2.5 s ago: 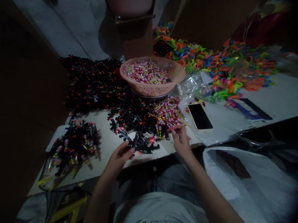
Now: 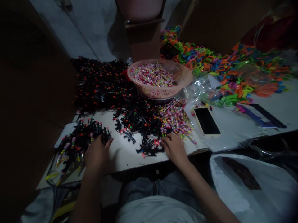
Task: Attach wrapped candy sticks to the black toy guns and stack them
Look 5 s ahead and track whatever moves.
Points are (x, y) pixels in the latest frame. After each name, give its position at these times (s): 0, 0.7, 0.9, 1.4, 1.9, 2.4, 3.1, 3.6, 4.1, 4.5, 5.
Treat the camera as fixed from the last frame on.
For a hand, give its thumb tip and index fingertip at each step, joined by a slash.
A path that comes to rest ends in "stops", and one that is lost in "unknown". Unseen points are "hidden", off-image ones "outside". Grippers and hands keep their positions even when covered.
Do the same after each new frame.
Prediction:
wrapped candy stick: (127, 154) (108, 151) stops
black toy gun: (118, 125) (116, 125) (128, 139) (148, 153) (150, 158) (136, 150) (136, 151) (134, 158) (130, 161) (134, 157) (133, 153)
wrapped candy stick: (161, 142) (166, 148) (155, 158) (164, 150) (169, 146) (156, 157) (156, 157) (156, 158) (161, 165) (156, 163) (152, 163)
left hand: (111, 139)/(102, 136) (117, 129)/(113, 120) (135, 144)/(124, 127) (148, 155)/(145, 155) (150, 168)/(155, 161) (148, 155)/(145, 150) (149, 156)/(144, 152) (149, 159)/(144, 155) (148, 165)/(139, 160) (151, 161)/(145, 157) (144, 154)/(141, 149)
right hand: (164, 142)/(163, 140) (167, 150)/(164, 146) (152, 159)/(152, 146) (162, 149)/(162, 150) (168, 144)/(162, 144) (157, 159)/(156, 157) (159, 160)/(157, 159) (158, 162)/(155, 163) (160, 169)/(160, 168) (157, 169)/(154, 166) (147, 163)/(149, 161)

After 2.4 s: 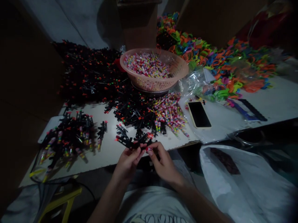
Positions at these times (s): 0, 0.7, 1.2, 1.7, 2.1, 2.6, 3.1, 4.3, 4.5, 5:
black toy gun: (129, 144) (129, 145) (126, 152) (122, 155) (126, 151) (125, 146) (45, 148) hidden hidden hidden
wrapped candy stick: (149, 150) (149, 150) (149, 151) (154, 158) (149, 156) (144, 156) hidden hidden hidden hidden
pile of toy guns with candy attached: (69, 138) (69, 138) (69, 138) (69, 138) (69, 138) (69, 138) (69, 138) (63, 141) (65, 141) (67, 136)
left hand: (141, 149)/(137, 143) (142, 150)/(137, 145) (142, 152)/(137, 149) (141, 158)/(131, 154) (143, 155)/(137, 150) (136, 147)/(134, 142) (53, 146)/(40, 141) (39, 141)/(35, 141) (59, 134)/(52, 133) (81, 137)/(65, 125)
right hand: (150, 152)/(149, 150) (152, 153)/(150, 152) (151, 155)/(148, 156) (153, 161)/(153, 160) (150, 161)/(146, 159) (140, 156)/(142, 154) (159, 147)/(158, 142) (158, 149)/(156, 147) (158, 150)/(156, 148) (161, 146)/(159, 144)

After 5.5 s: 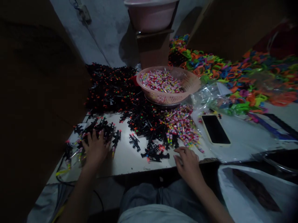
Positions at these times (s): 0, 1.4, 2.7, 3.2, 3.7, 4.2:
black toy gun: (135, 142) (135, 149) (141, 159) (145, 157) (95, 128) hidden
wrapped candy stick: hidden (171, 138) (163, 164) (161, 164) hidden hidden
wrapped candy stick: hidden hidden hidden hidden (173, 145) (168, 158)
left hand: (110, 140)/(103, 130) (134, 152)/(138, 148) (156, 164)/(144, 156) (158, 160)/(155, 155) (103, 136)/(95, 131) (160, 162)/(162, 161)
right hand: (176, 156)/(174, 151) (168, 139)/(171, 136) (163, 167)/(162, 168) (159, 165)/(159, 167) (170, 143)/(172, 143) (165, 159)/(167, 153)

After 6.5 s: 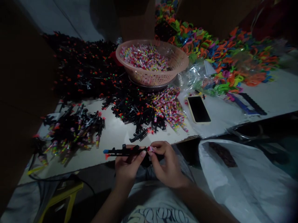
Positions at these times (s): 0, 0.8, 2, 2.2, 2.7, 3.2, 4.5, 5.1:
black toy gun: (125, 152) (132, 149) (66, 121) hidden hidden hidden hidden hidden
black toy gun: (140, 135) (140, 135) (140, 135) (139, 135) (137, 137) (129, 142) (68, 121) hidden
wrapped candy stick: hidden hidden (172, 130) (170, 132) (147, 150) (151, 148) hidden hidden
wrapped candy stick: hidden hidden hidden hidden hidden hidden (174, 125) (160, 138)
left hand: (145, 151)/(139, 149) (148, 150)/(145, 146) (91, 128)/(80, 123) (133, 140)/(131, 131) (137, 149)/(137, 144) (142, 148)/(140, 143) (83, 130)/(78, 126) (138, 129)/(135, 121)
right hand: (154, 154)/(154, 156) (151, 153)/(149, 155) (171, 132)/(172, 131) (169, 132)/(168, 130) (148, 151)/(147, 150) (153, 152)/(152, 149) (173, 129)/(174, 126) (162, 139)/(159, 137)

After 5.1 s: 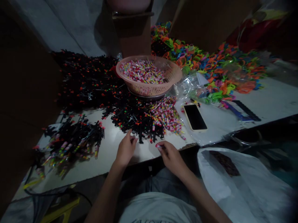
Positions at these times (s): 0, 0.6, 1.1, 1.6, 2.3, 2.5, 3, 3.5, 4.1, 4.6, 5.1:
black toy gun: (133, 134) (140, 144) (131, 149) (132, 153) (134, 155) (126, 143) (82, 129) hidden hidden hidden hidden
wrapped candy stick: (159, 147) (153, 153) (151, 158) (151, 159) (151, 159) (138, 164) hidden hidden hidden hidden hidden
black toy gun: hidden hidden hidden hidden hidden hidden hidden (113, 125) (139, 153) (134, 150) (132, 150)
wrapped candy stick: hidden hidden hidden hidden hidden hidden (165, 137) (166, 143) (148, 154) (152, 153) (150, 157)
left hand: (137, 138)/(134, 130) (147, 151)/(144, 146) (144, 156)/(139, 150) (146, 158)/(139, 152) (148, 155)/(147, 153) (134, 149)/(132, 146) (91, 130)/(84, 124) (118, 127)/(115, 121) (134, 150)/(133, 145) (140, 153)/(138, 148) (141, 155)/(139, 151)
right hand: (161, 148)/(158, 146) (154, 156)/(153, 154) (152, 161)/(152, 159) (153, 162)/(153, 160) (149, 161)/(149, 160) (150, 156)/(151, 149) (164, 138)/(164, 136) (168, 144)/(164, 142) (146, 157)/(145, 155) (152, 154)/(150, 153) (153, 160)/(151, 159)

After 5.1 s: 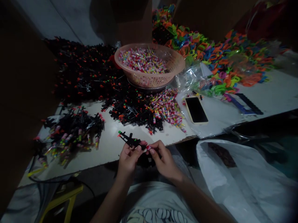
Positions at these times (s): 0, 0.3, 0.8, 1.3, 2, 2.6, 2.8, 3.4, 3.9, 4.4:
black toy gun: (131, 141) (131, 143) (134, 144) (92, 128) hidden hidden hidden hidden hidden hidden
black toy gun: hidden hidden hidden hidden (124, 119) (130, 139) (130, 141) (131, 144) stops
wrapped candy stick: hidden hidden hidden (178, 127) (164, 137) (147, 147) (149, 146) (148, 146) (147, 148) (148, 149)
left hand: (140, 146)/(138, 142) (142, 147)/(136, 143) (143, 145)/(143, 142) (99, 131)/(96, 128) (128, 127)/(128, 120) (139, 145)/(137, 141) (142, 146)/(140, 142) (143, 149)/(143, 144) (143, 149)/(142, 146) (143, 147)/(143, 144)
right hand: (152, 150)/(150, 150) (151, 149)/(150, 150) (146, 151)/(149, 150) (174, 126)/(177, 122) (164, 136)/(163, 135) (147, 148)/(147, 148) (150, 148)/(149, 147) (150, 147)/(147, 148) (149, 151)/(147, 151) (147, 150)/(145, 150)

